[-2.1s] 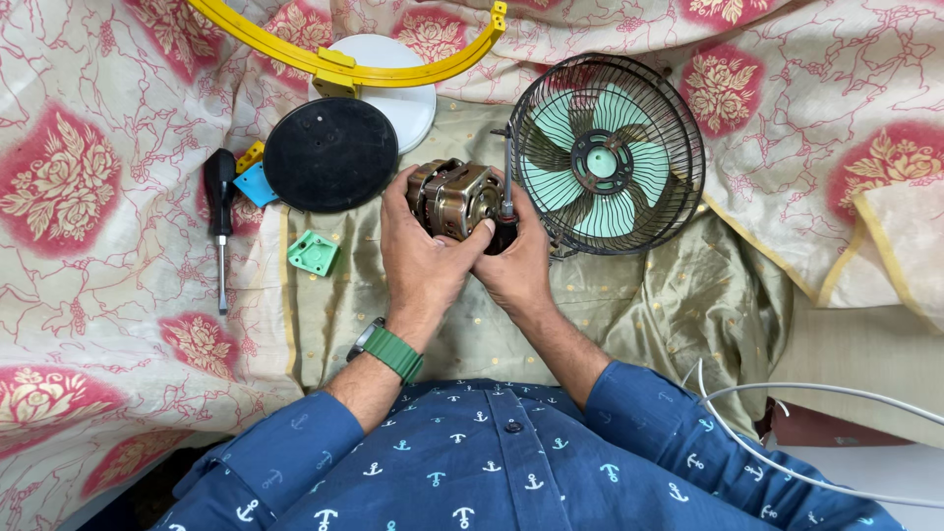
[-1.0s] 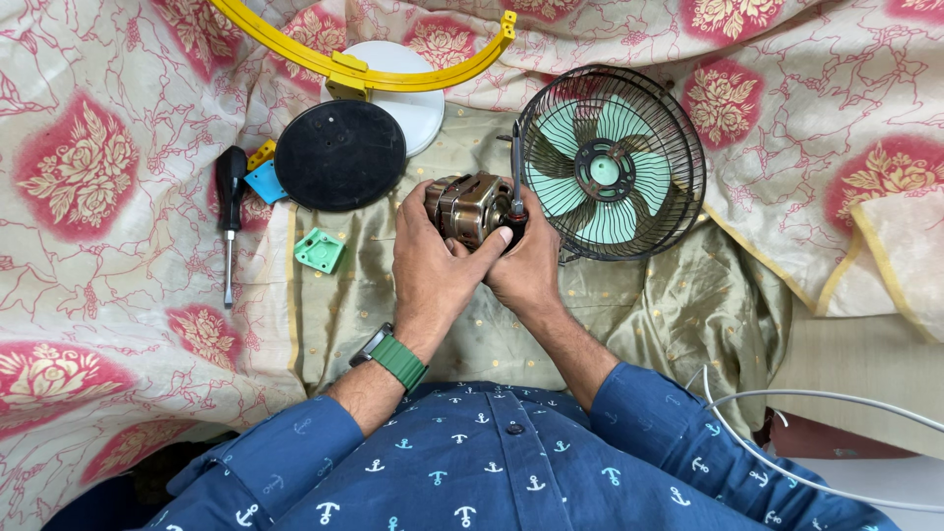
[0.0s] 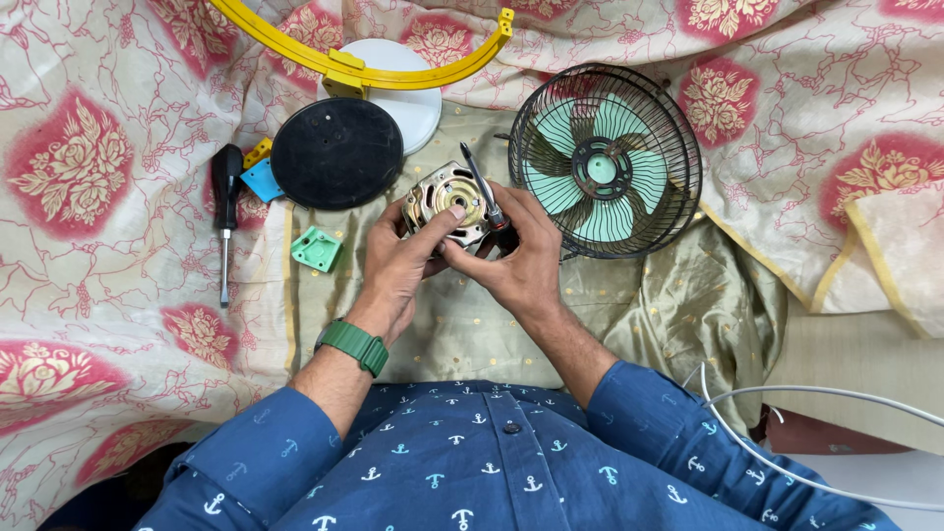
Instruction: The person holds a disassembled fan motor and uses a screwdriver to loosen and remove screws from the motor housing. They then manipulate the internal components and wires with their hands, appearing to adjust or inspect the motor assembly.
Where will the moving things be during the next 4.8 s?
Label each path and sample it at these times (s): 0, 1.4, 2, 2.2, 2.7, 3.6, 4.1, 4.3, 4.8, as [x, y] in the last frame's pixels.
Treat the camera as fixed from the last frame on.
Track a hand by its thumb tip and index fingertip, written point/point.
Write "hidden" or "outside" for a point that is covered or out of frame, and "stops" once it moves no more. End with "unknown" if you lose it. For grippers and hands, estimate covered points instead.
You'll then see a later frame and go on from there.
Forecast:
metal fan motor: [447, 208] [443, 211] [437, 223] [429, 223] [418, 208] [434, 224] stops
left hand: [456, 213]/[438, 196] [444, 216]/[430, 194] [429, 220]/[427, 197] [420, 192]/[432, 198] [404, 171]/[434, 184] [434, 191]/[449, 205] [433, 190]/[449, 208] [430, 184]/[440, 194] [447, 195]/[433, 190]
right hand: [447, 246]/[485, 182] [473, 220]/[482, 197] [466, 222]/[467, 194] [470, 223]/[461, 196] [467, 240]/[470, 173] [467, 280]/[454, 180] [465, 276]/[452, 180] [471, 262]/[459, 175] [465, 220]/[458, 207]

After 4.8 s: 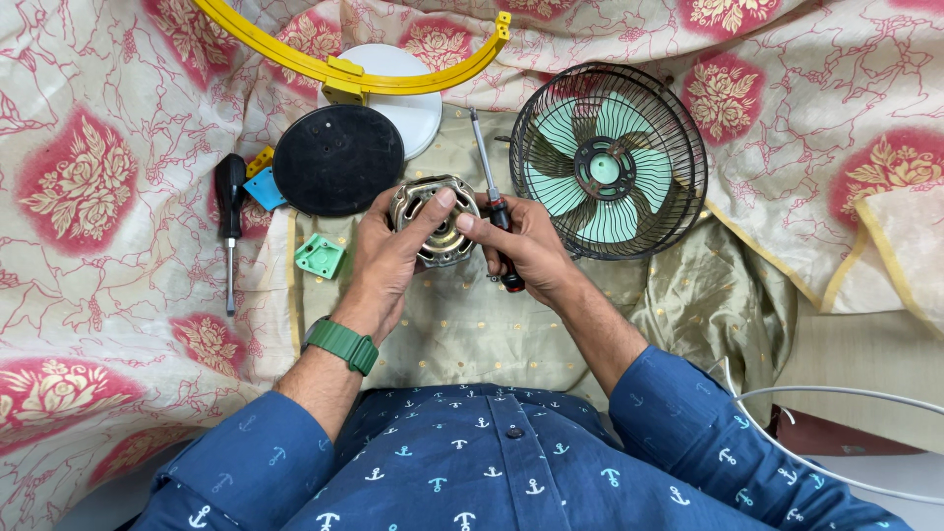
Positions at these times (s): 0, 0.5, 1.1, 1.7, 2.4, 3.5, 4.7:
metal fan motor: [435, 221] [452, 215] [475, 231] [473, 207] [446, 213] [410, 204] [403, 218]
screwdriver with black and red handle: [496, 202] [530, 198] [526, 219] [529, 192] [527, 199] [478, 211] [473, 221]
left hand: [444, 198]/[433, 193] [470, 234]/[451, 170] [456, 272]/[495, 211] [427, 207]/[417, 173] [455, 207]/[426, 195] [442, 212]/[381, 179] [435, 228]/[368, 209]
right hand: [464, 222]/[458, 209] [488, 239]/[478, 187] [523, 176]/[513, 233] [498, 200]/[504, 220] [491, 189]/[492, 215] [448, 234]/[454, 259] [449, 241]/[461, 263]

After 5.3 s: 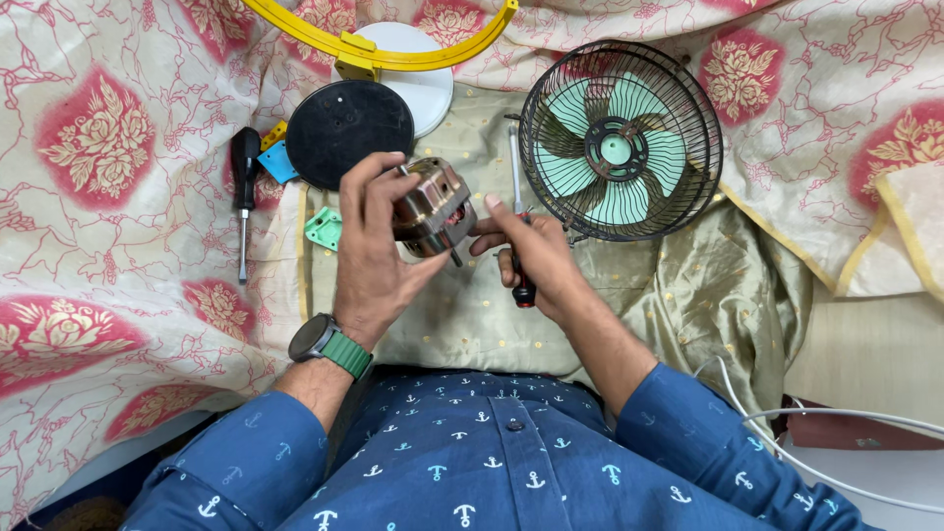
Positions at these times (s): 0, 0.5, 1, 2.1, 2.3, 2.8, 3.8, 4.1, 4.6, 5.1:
metal fan motor: [431, 207] [465, 210] [460, 215] [470, 205] [471, 208] [461, 200] [474, 219] [474, 215] stops
screwdriver with black and red handle: [519, 215] [519, 223] [527, 210] [533, 208] [531, 210] [526, 201] [510, 224] [515, 236] [517, 224] [521, 220]
left hand: [450, 248]/[411, 176] [432, 251]/[481, 214] [401, 171]/[459, 184] [417, 158]/[461, 183] [431, 161]/[471, 184] [461, 175]/[469, 187] [449, 183]/[485, 213] [448, 172]/[481, 202] [457, 167]/[488, 189] [466, 169]/[492, 198]
right hand: [491, 198]/[476, 231] [500, 201]/[485, 236] [480, 224]/[490, 240] [492, 217]/[495, 233] [489, 219]/[486, 224] [487, 206]/[483, 217] [498, 213]/[485, 219] [499, 222]/[489, 227] [501, 220]/[494, 225] [509, 219]/[501, 228]

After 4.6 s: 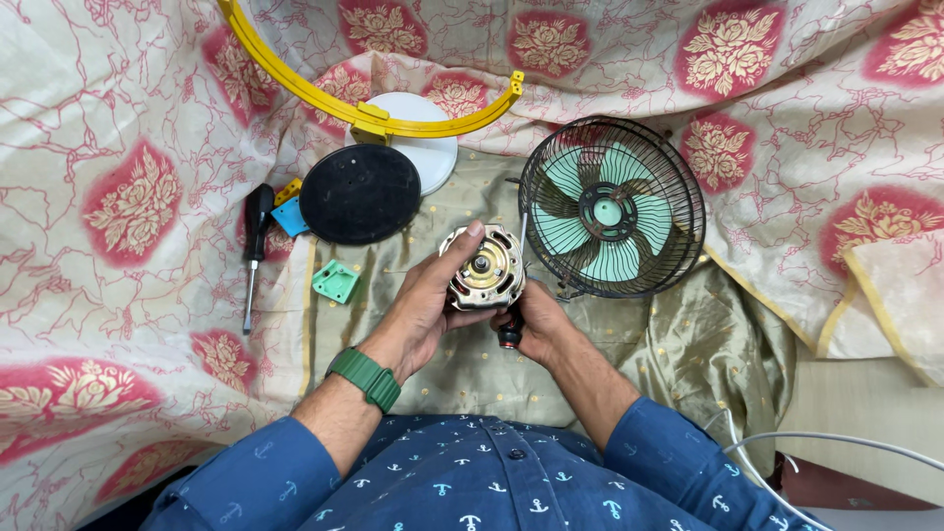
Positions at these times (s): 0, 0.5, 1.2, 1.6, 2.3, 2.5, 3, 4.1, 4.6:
metal fan motor: [481, 268] [480, 266] [455, 276] [448, 280] [439, 276] [442, 283] [446, 287] stops
screwdriver with black and red handle: [516, 280] [520, 277] [513, 269] [503, 266] [623, 290] [598, 303] [539, 295] [527, 288] [519, 292]
left hand: [470, 231]/[494, 249] [476, 232]/[496, 257] [454, 254]/[449, 263] [447, 256]/[452, 267] [441, 261]/[437, 266] [452, 270]/[441, 266] [475, 284]/[429, 262] [463, 324]/[418, 238] [461, 321]/[410, 233]
right hand: [501, 276]/[495, 281] [509, 276]/[502, 284] [504, 252]/[492, 280] [470, 273]/[469, 271] [602, 273]/[595, 297] [572, 294]/[570, 310] [529, 303]/[537, 299] [521, 301]/[532, 289] [513, 304]/[528, 292]

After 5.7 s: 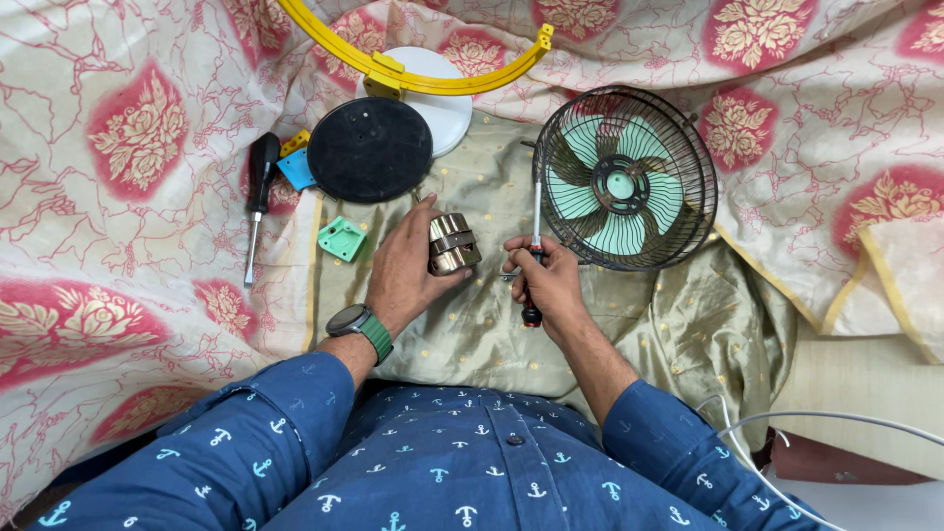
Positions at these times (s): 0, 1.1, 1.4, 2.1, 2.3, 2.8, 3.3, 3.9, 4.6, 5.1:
metal fan motor: [451, 245] [457, 232] [457, 229] [449, 219] [444, 223] [446, 233] [449, 239] [451, 246] [448, 251] [455, 253]
screwdriver with black and red handle: [535, 248] [532, 229] [535, 223] [536, 216] [542, 214] [540, 205] [526, 209] [520, 211] stops
long thin metal screw: hidden hidden [496, 223] [488, 223] [500, 217] [487, 203] [476, 219] [478, 223] [475, 218] [472, 215]
left hand: [468, 275]/[438, 213] [467, 228]/[451, 218] [457, 225]/[452, 224] [444, 219]/[438, 210] [445, 217]/[429, 198] [454, 235]/[430, 205] [463, 243]/[433, 208] [466, 252]/[435, 212] [466, 255]/[436, 218] [462, 246]/[445, 217]
right hand: [515, 253]/[510, 247] [502, 235]/[497, 224] [503, 228]/[498, 214] [506, 224]/[499, 212] [509, 222]/[507, 209] [500, 215]/[498, 207] [487, 225]/[487, 218] [484, 229]/[484, 222] [486, 220]/[485, 217] [483, 217]/[479, 214]

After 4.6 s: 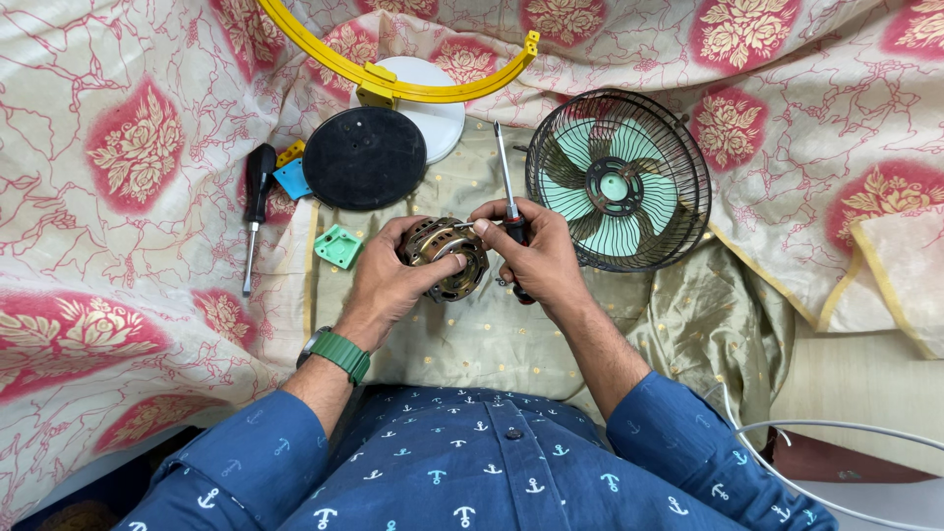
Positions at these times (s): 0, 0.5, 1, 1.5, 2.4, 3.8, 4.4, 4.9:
metal fan motor: [443, 258] [449, 260] [449, 253] [442, 249] [454, 248] [459, 248] [435, 249] [435, 243]
screwdriver with black and red handle: [512, 212] [508, 212] [520, 212] [514, 216] [521, 226] [497, 278] [540, 272] [534, 271]
left hand: [460, 262]/[430, 226] [456, 252]/[439, 225] [465, 247]/[442, 217] [462, 255]/[429, 211] [477, 279]/[452, 207] [495, 283]/[436, 207] [467, 263]/[423, 220] [465, 256]/[418, 219]
right hand: [479, 226]/[478, 224] [476, 223]/[472, 220] [486, 220]/[482, 216] [482, 228]/[480, 221] [485, 246]/[489, 228] [508, 232]/[479, 256] [510, 266]/[513, 279] [530, 281]/[537, 279]

